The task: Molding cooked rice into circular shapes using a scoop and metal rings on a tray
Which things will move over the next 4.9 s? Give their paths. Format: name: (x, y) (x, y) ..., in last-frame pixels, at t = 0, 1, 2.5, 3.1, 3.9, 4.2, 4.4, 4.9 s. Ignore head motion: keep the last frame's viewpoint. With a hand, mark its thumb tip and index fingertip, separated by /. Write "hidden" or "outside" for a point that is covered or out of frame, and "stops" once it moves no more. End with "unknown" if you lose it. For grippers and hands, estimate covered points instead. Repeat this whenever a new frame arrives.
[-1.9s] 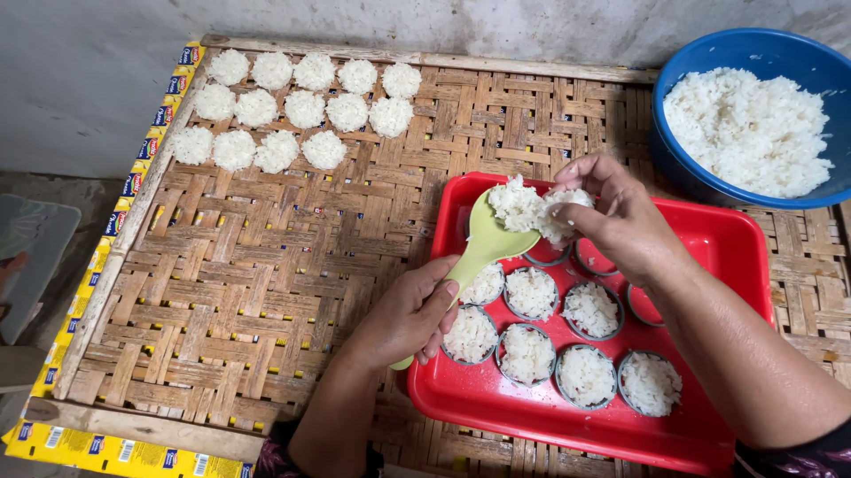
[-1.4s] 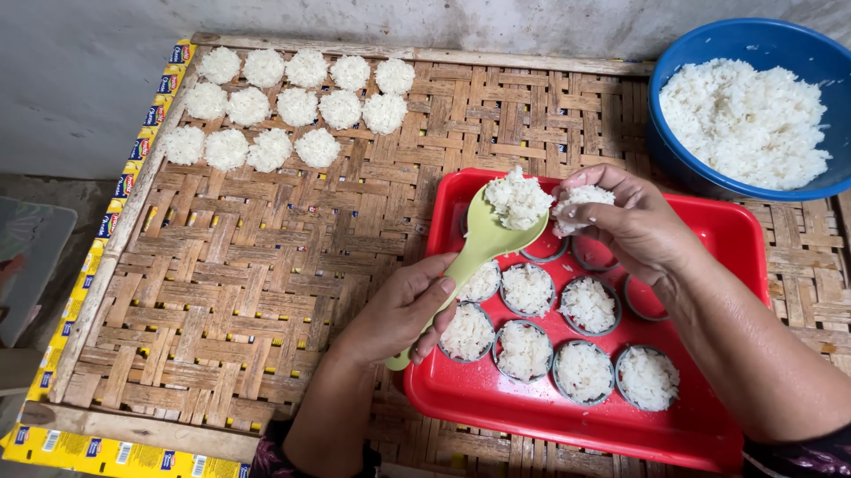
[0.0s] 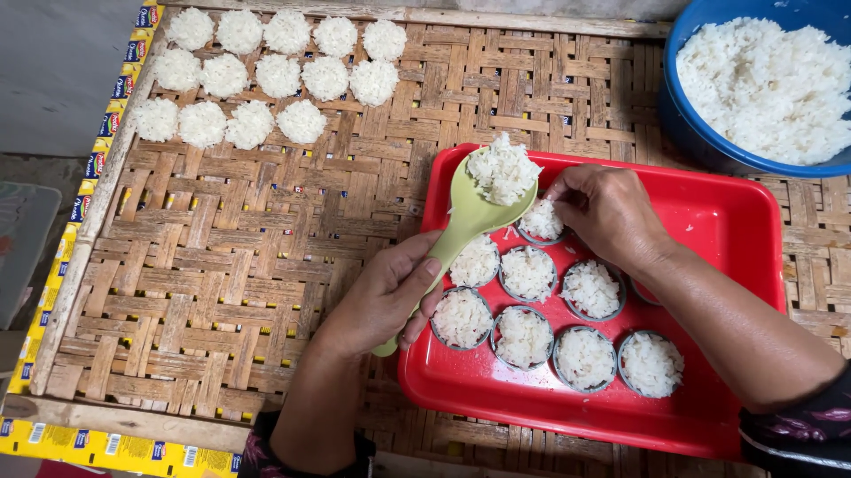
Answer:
light green plastic rice scoop: (461, 232) (459, 231) (495, 250) (482, 234) (473, 229) (472, 228) (470, 228) (640, 119)
left hand: (431, 263)/(456, 241) (429, 263)/(450, 239) (468, 289)/(487, 251) (458, 278)/(475, 240) (444, 269)/(463, 236) (445, 267)/(460, 232) (442, 267)/(458, 235) (590, 149)/(615, 101)
right hand: (559, 214)/(551, 203) (560, 210)/(552, 198) (592, 197)/(585, 172) (626, 229)/(618, 207) (631, 227)/(630, 215) (629, 228)/(627, 220) (638, 210)/(634, 195) outside/(847, 49)

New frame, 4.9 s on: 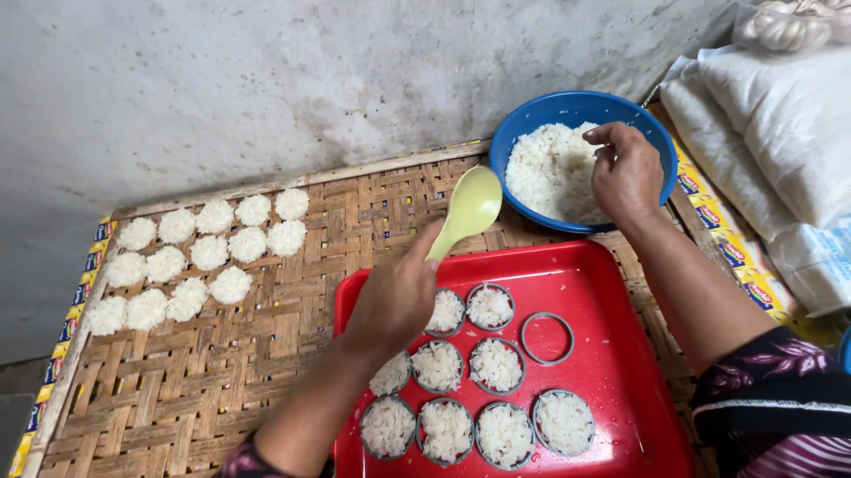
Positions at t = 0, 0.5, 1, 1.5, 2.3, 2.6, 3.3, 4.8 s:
light green plastic rice scoop: (455, 230) (540, 111) (540, 136) (559, 150) (557, 156) (554, 157) (529, 171) (484, 376)
left hand: (426, 259)/(438, 221) (518, 142)/(518, 121) (530, 154)/(532, 154) (561, 173)/(552, 176) (553, 162)/(556, 164) (549, 157)/(541, 149) (521, 180)/(520, 161) (468, 410)/(480, 366)
right hand: (603, 153)/(590, 144) (608, 184)/(611, 133) (601, 185)/(610, 142) (595, 184)/(599, 143) (592, 137)/(579, 127) (607, 120)/(607, 111) (599, 136)/(603, 114) (530, 357)/(528, 329)

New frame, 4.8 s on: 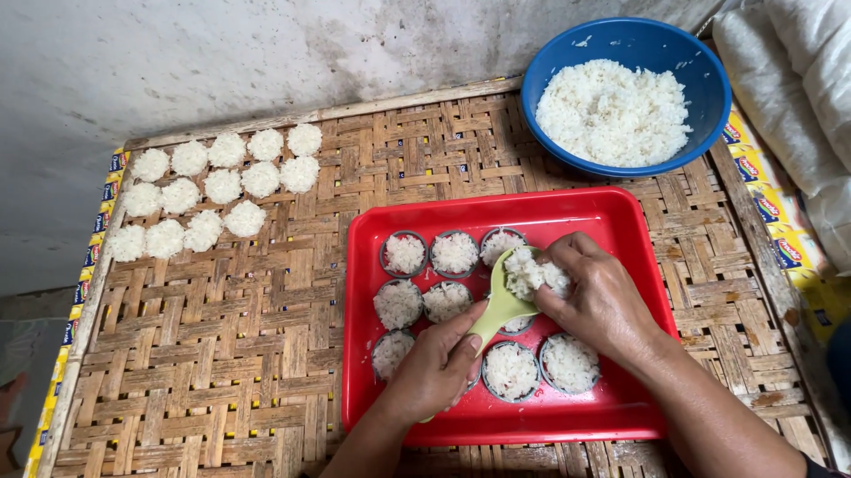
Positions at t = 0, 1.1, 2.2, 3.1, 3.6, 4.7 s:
light green plastic rice scoop: (495, 313) (494, 322) (473, 306) stops
left hand: (477, 345)/(491, 304) (475, 347)/(493, 312) (454, 337)/(467, 296) (455, 340)/(469, 298) (454, 342)/(469, 298) (452, 341)/(459, 296)
right hand: (544, 296)/(544, 269) (563, 298)/(551, 271) (574, 290)/(574, 273) (577, 282)/(579, 276) (586, 303)/(584, 293) (501, 301)/(507, 251)

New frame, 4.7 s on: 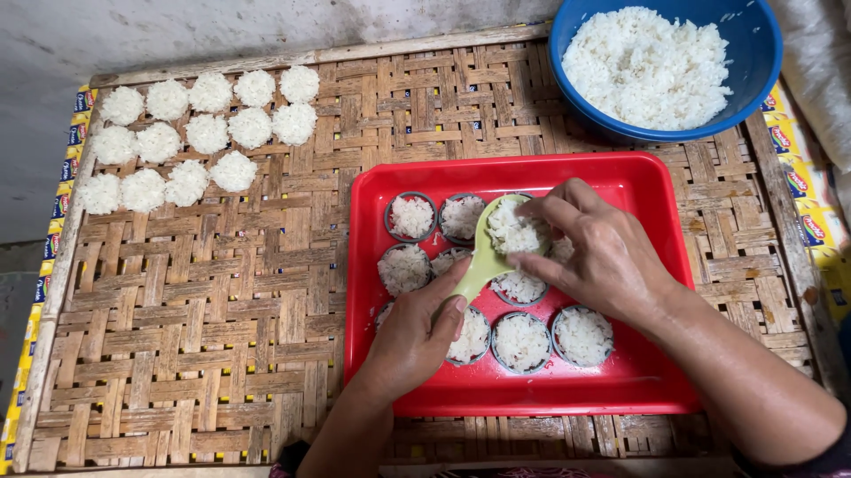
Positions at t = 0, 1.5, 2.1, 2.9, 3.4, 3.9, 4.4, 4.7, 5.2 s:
light green plastic rice scoop: (477, 274) (424, 252) (417, 250) (448, 273) (432, 252) (412, 243) (369, 234) (393, 244) (395, 249)
left hand: (458, 307)/(467, 260) (399, 285)/(416, 247) (394, 284)/(408, 249) (425, 300)/(446, 261) (413, 294)/(423, 247) (390, 285)/(402, 245) (353, 272)/(358, 230) (372, 279)/(379, 238) (380, 285)/(390, 239)
right hand: (514, 267)/(524, 214) (519, 295)/(520, 293) (514, 298)/(517, 295) (498, 249)/(502, 213) (533, 178)/(525, 174) (532, 207)/(526, 200) (532, 213)/(527, 204) (502, 178)/(490, 179) (445, 211)/(437, 184)

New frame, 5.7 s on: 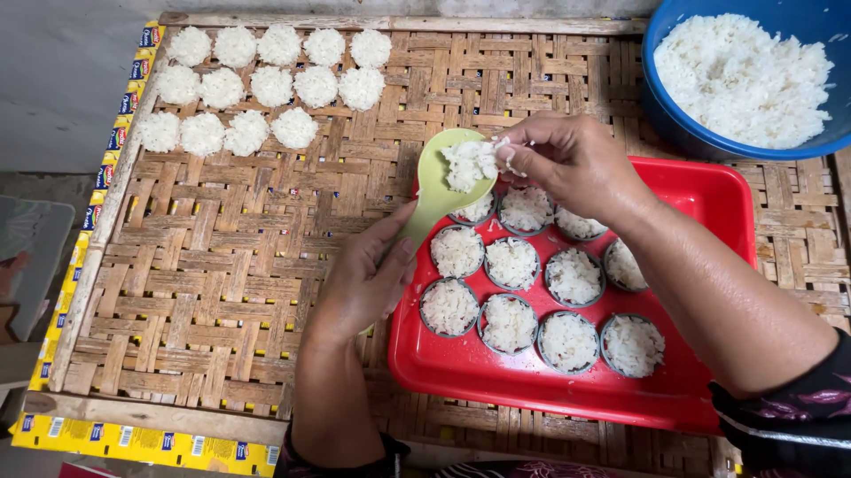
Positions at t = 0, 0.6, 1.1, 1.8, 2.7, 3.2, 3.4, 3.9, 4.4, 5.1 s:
light green plastic rice scoop: (427, 212) (408, 202) (407, 204) (407, 203) (408, 205) (434, 218) (489, 224) (748, 91) (729, 83) (801, 82)
left hand: (403, 246)/(416, 210) (391, 236)/(400, 199) (392, 237)/(401, 200) (392, 234)/(401, 196) (395, 236)/(402, 196) (413, 247)/(425, 210) (456, 254)/(472, 218) (664, 137)/(698, 74) (678, 124)/(709, 79) (671, 375)/(719, 338)
right hand: (509, 157)/(501, 154) (515, 191)/(502, 184) (481, 193)/(473, 193) (480, 184)/(477, 187) (488, 219)/(476, 210) (523, 214)/(529, 198) (538, 212)/(549, 171) (787, 69)/(780, 72) outside outside

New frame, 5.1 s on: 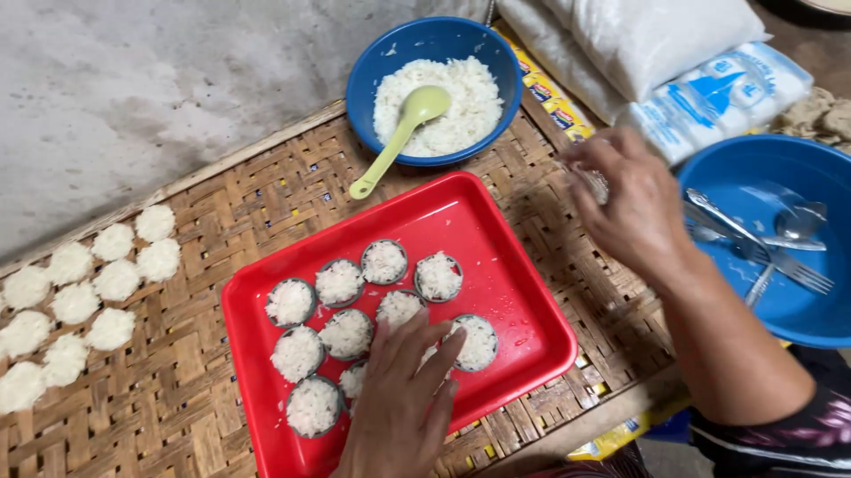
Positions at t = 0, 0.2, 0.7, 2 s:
metal fork and spoon bunch: (758, 243) (758, 243) (725, 246) (802, 200)
left hand: (453, 389)/(464, 339) (407, 405)/(413, 361) (369, 406)/(373, 368) (403, 420)/(408, 380)
right hand: (573, 174)/(573, 165) (736, 203)/(715, 194) (719, 211)/(724, 206) (754, 190)/(751, 195)

